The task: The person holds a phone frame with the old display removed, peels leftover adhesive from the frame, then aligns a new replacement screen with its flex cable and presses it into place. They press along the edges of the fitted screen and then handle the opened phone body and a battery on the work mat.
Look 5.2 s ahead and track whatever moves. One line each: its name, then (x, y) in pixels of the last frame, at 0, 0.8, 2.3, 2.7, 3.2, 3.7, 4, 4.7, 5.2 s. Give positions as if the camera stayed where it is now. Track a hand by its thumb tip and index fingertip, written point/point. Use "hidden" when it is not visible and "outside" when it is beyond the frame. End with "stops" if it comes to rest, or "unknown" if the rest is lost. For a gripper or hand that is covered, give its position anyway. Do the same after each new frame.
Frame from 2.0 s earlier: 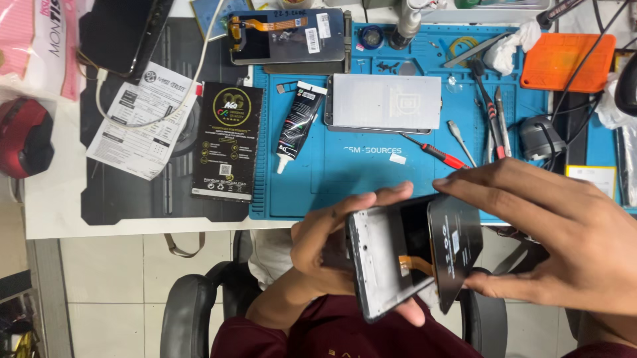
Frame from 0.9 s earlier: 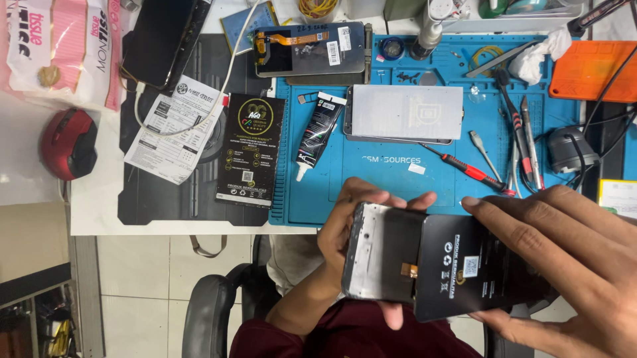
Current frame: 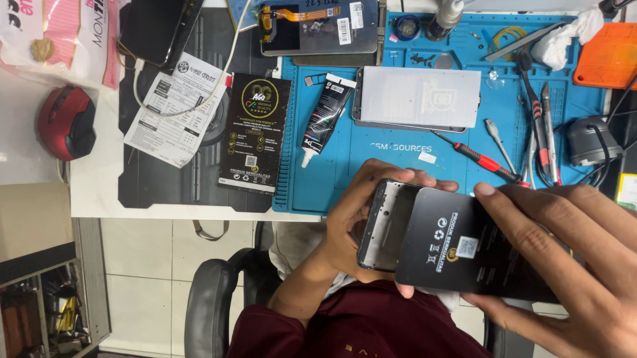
black replacement screen with printed film: (488, 249) (457, 239) (452, 221) (451, 221) (449, 221) stops
phone frame without display: (413, 234) (445, 239) hidden hidden hidden hidden hidden hidden hidden
left hand: (410, 298)/(408, 176) (398, 291)/(411, 182) (415, 277)/(417, 176) (415, 278)/(419, 177) (410, 273)/(415, 177) (392, 290)/(414, 174) (393, 288)/(413, 175) (400, 285)/(413, 177) (400, 285)/(413, 175)
right hand: (477, 299)/(485, 185) (450, 293)/(422, 223) (441, 266)/(425, 203) (439, 267)/(412, 208) (438, 269)/(411, 210) (433, 267)/(407, 213) (433, 278)/(398, 225) (431, 276)/(398, 224) (431, 273)/(399, 224)

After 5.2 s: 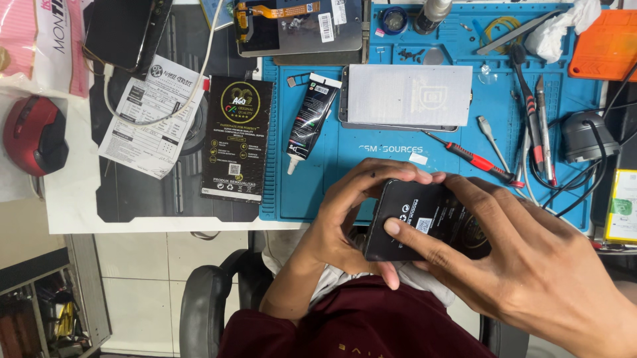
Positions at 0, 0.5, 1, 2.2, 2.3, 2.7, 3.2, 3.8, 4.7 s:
black replacement screen with printed film: (439, 222) (435, 220) (435, 223) (430, 221) (429, 221) (436, 220) (439, 211) (421, 203) (411, 193)
phone frame without display: hidden hidden hidden hidden hidden (436, 215) (440, 205) (422, 198) hidden
left hand: (393, 290)/(404, 177) (390, 290)/(404, 177) (391, 295)/(406, 181) (383, 295)/(405, 179) (383, 293)/(408, 177) (377, 243)/(396, 178) (377, 211)/(368, 191) (355, 198)/(349, 188) (356, 188)/(338, 119)
right hand: (425, 274)/(391, 228) (428, 271)/(388, 224) (432, 271)/(391, 230) (418, 266)/(383, 223) (413, 260)/(379, 223) (457, 235)/(391, 220) (453, 221)/(382, 213) (415, 235)/(417, 192) (486, 225)/(449, 138)

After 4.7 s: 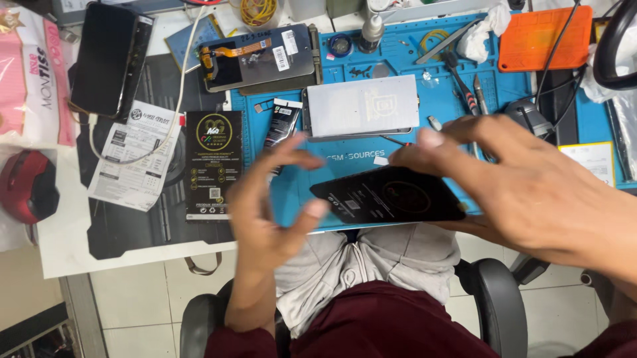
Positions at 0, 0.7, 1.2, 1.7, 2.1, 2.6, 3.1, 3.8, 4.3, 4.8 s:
black replacement screen with printed film: (386, 196) (393, 193) (388, 197) (387, 200) (388, 183) (373, 173) (339, 137) (362, 199) (379, 245) (382, 228)
left hand: (330, 197)/(303, 135) (384, 193)/(376, 178) (386, 205)/(377, 184) (378, 207)/(378, 191) (366, 186)/(370, 172) (355, 155)/(354, 123) (265, 161)/(251, 138) (277, 204)/(261, 171) (365, 222)/(361, 204) (369, 185)/(371, 172)
right hand: (462, 217)/(408, 140) (420, 211)/(441, 175) (403, 208)/(418, 187) (401, 207)/(409, 187) (415, 179)/(423, 161) (416, 143)/(429, 115) (389, 224)/(410, 188) (413, 200)/(435, 184) (407, 223)/(418, 206) (413, 184)/(422, 191)

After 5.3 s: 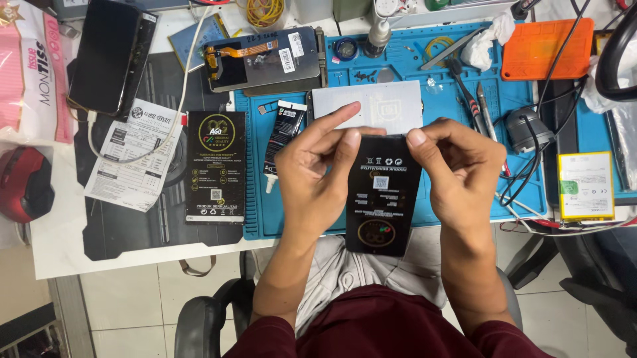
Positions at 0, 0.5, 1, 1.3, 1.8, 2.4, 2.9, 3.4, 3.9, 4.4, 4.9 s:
black replacement screen with printed film: (382, 199) (397, 171) (438, 118) (404, 145) (402, 180) (393, 180) (398, 181) (389, 171) (384, 157) (387, 151) (387, 147)
phone frame without display: hidden hidden hidden hidden (407, 174) (394, 171) (401, 172) (394, 153) hidden hidden hidden
left hand: (357, 136)/(358, 107) (329, 138)/(332, 83) (413, 194)/(352, 127) (400, 217)/(347, 100) (370, 198)/(394, 112) (363, 174)/(373, 164) (392, 177)/(376, 172) (376, 164)/(375, 144) (364, 157)/(374, 111) (355, 170)/(374, 100) (351, 191)/(371, 95)
right hand: (414, 137)/(415, 146) (454, 100)/(446, 117) (531, 89)/(496, 90) (454, 141)/(427, 149) (460, 166)/(474, 141) (419, 173)/(435, 163) (415, 172)/(437, 164) (421, 150)/(438, 134) (415, 133)/(430, 106) (407, 150)/(431, 102) (404, 172)/(427, 96)

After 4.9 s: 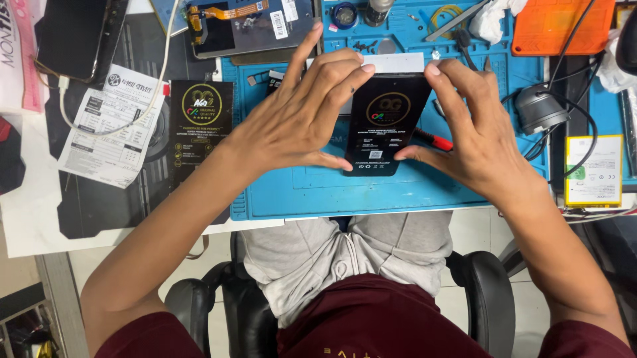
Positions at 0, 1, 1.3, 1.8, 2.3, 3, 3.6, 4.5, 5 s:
black replacement screen with printed film: (384, 127) (381, 132) (380, 133) (385, 143) (395, 164) (399, 165) (383, 139) (428, 173) (409, 172)
phone frame without display: hidden hidden hidden hidden (399, 155) (403, 156) (408, 160) (414, 167) (416, 171)
left hand: (346, 173)/(370, 69) (348, 187)/(356, 75) (363, 185)/(361, 79) (362, 153)/(374, 103) (380, 169)/(360, 159) (379, 171)/(356, 164) (351, 172)/(367, 98) (365, 220)/(323, 98) (399, 229)/(391, 140)
right hand: (401, 155)/(429, 72) (383, 177)/(434, 78) (374, 178)/(435, 80) (401, 155)/(440, 104) (423, 149)/(443, 146) (418, 154)/(449, 151) (401, 159)/(440, 95) (380, 229)/(427, 109) (377, 260)/(451, 111)

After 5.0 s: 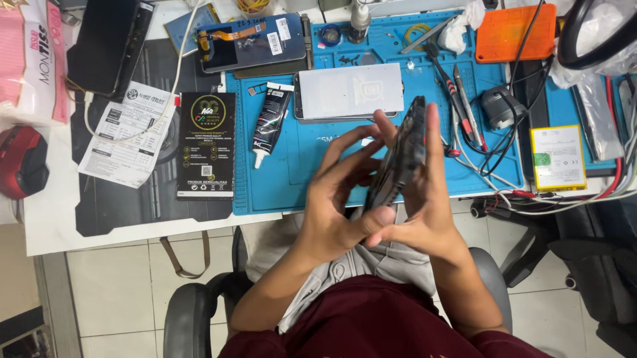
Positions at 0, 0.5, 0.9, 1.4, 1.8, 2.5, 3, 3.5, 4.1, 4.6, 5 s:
black replacement screen with printed film: (396, 167) (375, 172) (382, 183) (377, 174) (381, 170) (374, 164) (379, 176) (369, 162) stops
left hand: (389, 216)/(380, 141) (331, 180)/(390, 165) (342, 194)/(395, 189) (334, 177)/(393, 171) (341, 168)/(398, 169) (335, 159)/(390, 156) (338, 172)/(391, 173) (324, 159)/(387, 151) (321, 162)/(380, 149) (325, 164)/(380, 155) (326, 164)/(383, 154)
right hand: (372, 250)/(430, 112) (361, 173)/(526, 109) (384, 176)/(563, 137) (366, 193)/(508, 155) (370, 174)/(506, 106) (368, 186)/(484, 87) (384, 163)/(532, 90) (364, 170)/(500, 98) (353, 182)/(480, 118) (364, 171)/(499, 110) (362, 179)/(497, 124)

